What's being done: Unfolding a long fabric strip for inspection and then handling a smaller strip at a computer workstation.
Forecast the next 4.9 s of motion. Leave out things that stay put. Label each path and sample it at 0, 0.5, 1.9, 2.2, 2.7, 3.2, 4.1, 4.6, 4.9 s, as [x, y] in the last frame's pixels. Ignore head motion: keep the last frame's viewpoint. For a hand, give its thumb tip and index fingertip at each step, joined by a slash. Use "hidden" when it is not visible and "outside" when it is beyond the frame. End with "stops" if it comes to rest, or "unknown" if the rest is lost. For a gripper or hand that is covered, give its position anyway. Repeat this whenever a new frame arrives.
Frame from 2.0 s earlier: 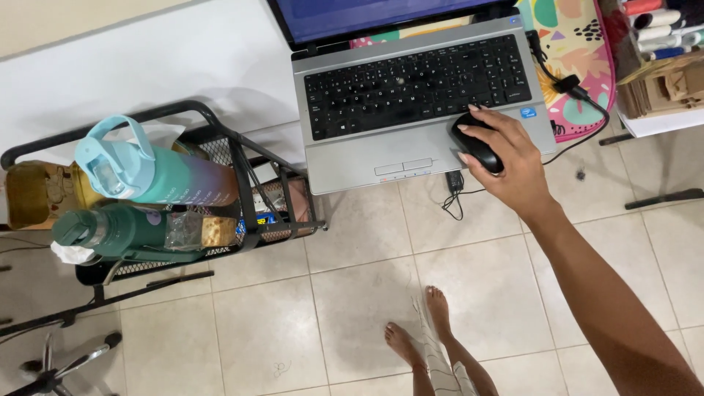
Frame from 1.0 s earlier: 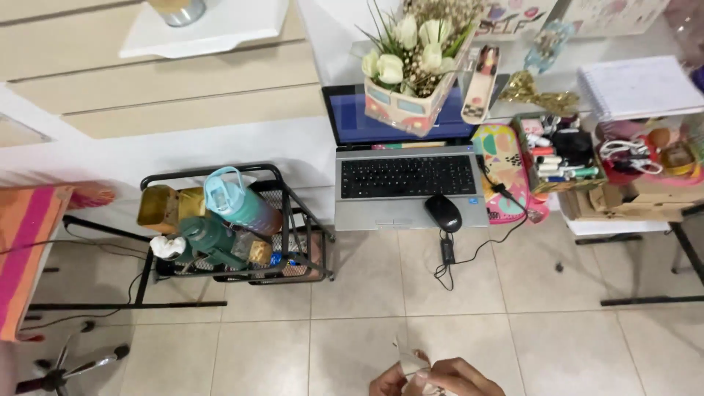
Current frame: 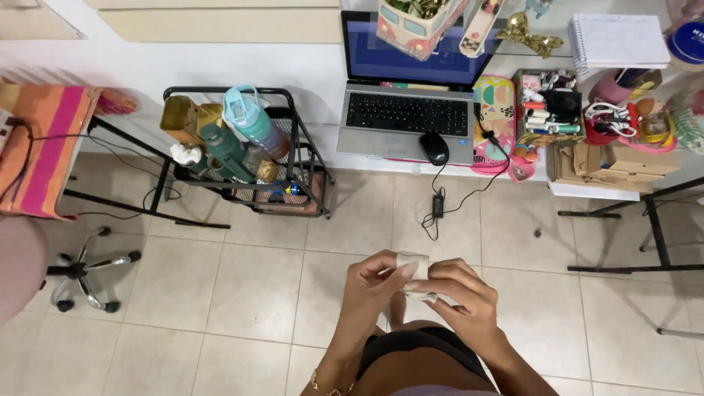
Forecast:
long cream fabric strip with dark stripes: [412, 275] [378, 274] [345, 239] [351, 250] [328, 238] [343, 230] [358, 238] [371, 246] [367, 246]
left hand: [416, 266]/[413, 283] [368, 263]/[388, 280] [325, 234]/[353, 208] [315, 207]/[336, 215] [263, 175]/[280, 176] [325, 212]/[348, 195] [356, 225]/[338, 251] [368, 245]/[365, 254] [366, 254]/[371, 256]
right hand: [418, 293]/[415, 283] [390, 284]/[388, 271] [367, 273]/[371, 293] [368, 277]/[373, 306] [387, 306]/[390, 337] [352, 257]/[348, 266] [359, 250]/[358, 253] [364, 263]/[365, 240] [365, 262]/[363, 246]

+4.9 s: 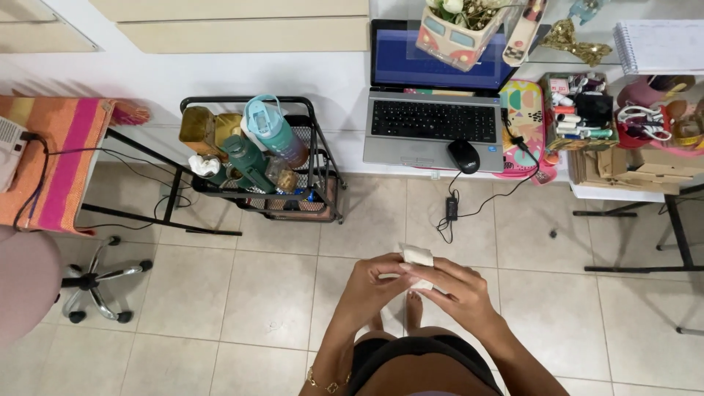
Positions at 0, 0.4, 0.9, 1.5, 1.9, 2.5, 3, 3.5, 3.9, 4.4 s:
long cream fabric strip with dark stripes: [417, 265] [426, 269] [424, 264] [422, 271] [420, 274] [418, 266] [392, 246] [366, 241] [376, 245] [423, 273]
left hand: [419, 274]/[424, 277] [407, 262]/[425, 262] [420, 267]/[421, 264] [422, 270]/[426, 272] [414, 281]/[433, 268] [422, 266]/[427, 254] [351, 209]/[355, 200] [259, 170]/[266, 165] [302, 187]/[304, 176] [430, 279]/[437, 271]
right hand: [413, 280]/[413, 265] [419, 286]/[417, 278] [424, 282]/[416, 256] [424, 290]/[432, 269] [425, 292]/[419, 275] [420, 285]/[424, 267] [435, 302]/[433, 313] [465, 323]/[482, 337] [470, 340]/[477, 338] [426, 289]/[425, 274]

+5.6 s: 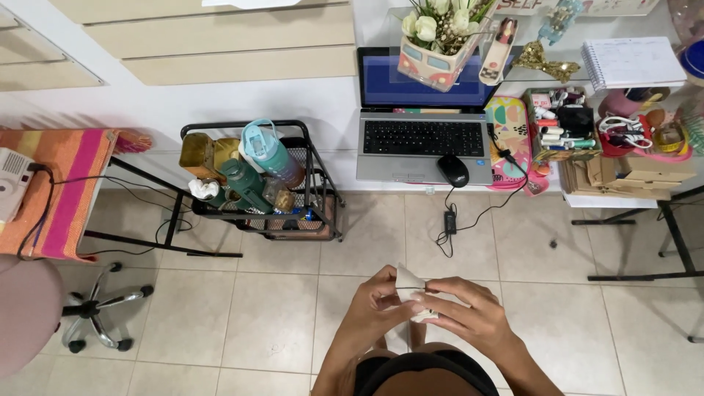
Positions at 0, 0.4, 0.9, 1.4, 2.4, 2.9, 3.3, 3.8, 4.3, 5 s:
long cream fabric strip with dark stripes: [411, 290] [415, 292] [409, 289] [422, 295] [416, 291] [407, 278] [391, 277] [405, 294] [364, 295] [388, 324]
left hand: [423, 302]/[426, 298] [406, 284]/[419, 285] [415, 289]/[411, 282] [412, 297]/[420, 294] [412, 283]/[410, 298] [397, 267]/[400, 262] [341, 252]/[338, 231] [371, 259]/[388, 258] [272, 245]/[289, 258] [340, 277]/[355, 297]
right hand: [420, 314]/[419, 294] [423, 316]/[423, 304] [418, 311]/[424, 301] [420, 313]/[421, 295] [422, 317]/[421, 303] [422, 296]/[423, 320] [438, 316]/[449, 341] [412, 323]/[409, 298] [435, 334]/[451, 360] [388, 336]/[382, 332]

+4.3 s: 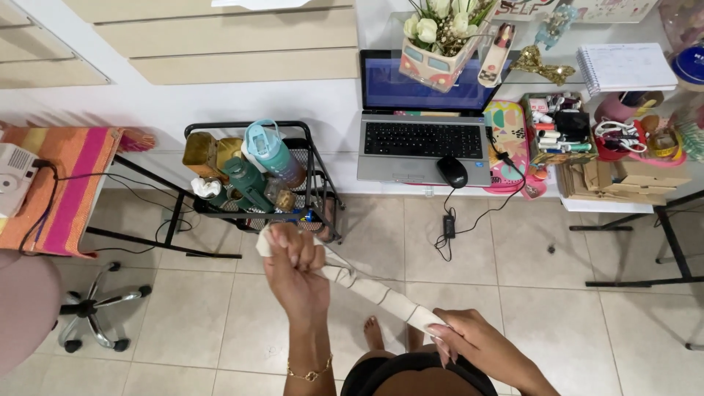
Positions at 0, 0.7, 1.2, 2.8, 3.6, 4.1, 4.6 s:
long cream fabric strip with dark stripes: [361, 285] [383, 313] [377, 311] [363, 292] [360, 296] [359, 300] [359, 290]
left hand: [272, 234]/[288, 246] [337, 266]/[352, 285] [311, 266]/[322, 282] [397, 279]/[393, 278] [386, 332]/[393, 286] [394, 302]/[399, 282] [395, 305]/[399, 278]
right hand: [430, 324]/[445, 351] [384, 325]/[377, 322] [418, 331]/[429, 351] [427, 284]/[426, 285] [414, 289]/[418, 287] [422, 283]/[414, 277] [425, 282]/[424, 279]

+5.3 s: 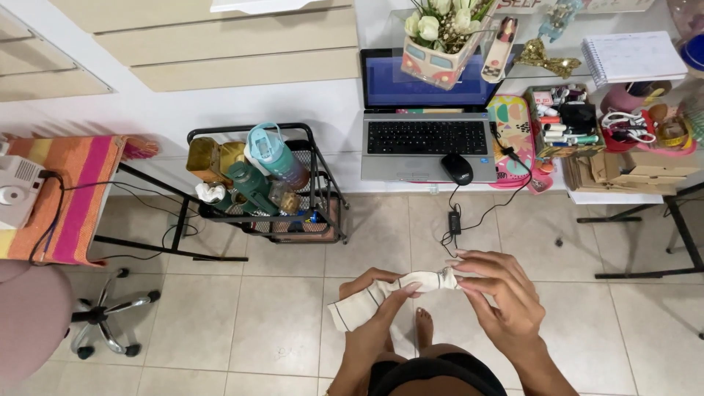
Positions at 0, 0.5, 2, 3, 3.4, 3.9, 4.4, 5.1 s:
long cream fabric strip with dark stripes: [382, 291] [403, 290] [365, 340] [178, 337] [96, 316] outside outside outside
left hand: [409, 288]/[407, 285] [437, 283]/[431, 288] [386, 326]/[390, 312] [86, 362]/[76, 352] [11, 315]/[27, 290] outside/[4, 260] outside outside
right hand: [456, 283]/[460, 284] [462, 296]/[469, 273] [435, 339]/[443, 327] [286, 291]/[290, 287] [208, 289]/[212, 278] outside outside/[4, 358] outside

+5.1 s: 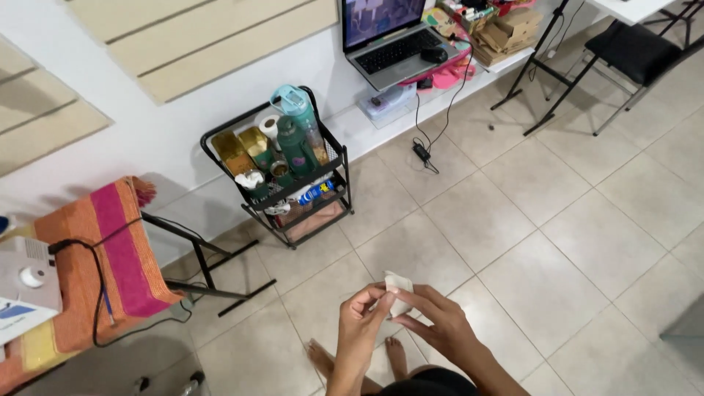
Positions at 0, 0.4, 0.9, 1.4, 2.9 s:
long cream fabric strip with dark stripes: [398, 295] [445, 306] [429, 310] [424, 313] [423, 316]
left hand: [392, 292]/[396, 302] [440, 309]/[448, 316] [427, 305]/[430, 313] [434, 317]/[440, 314] [418, 309]/[428, 305]
right hand: [393, 318]/[395, 291] [440, 320]/[441, 301] [432, 332]/[429, 322] [430, 326]/[425, 306] [433, 331]/[430, 320]

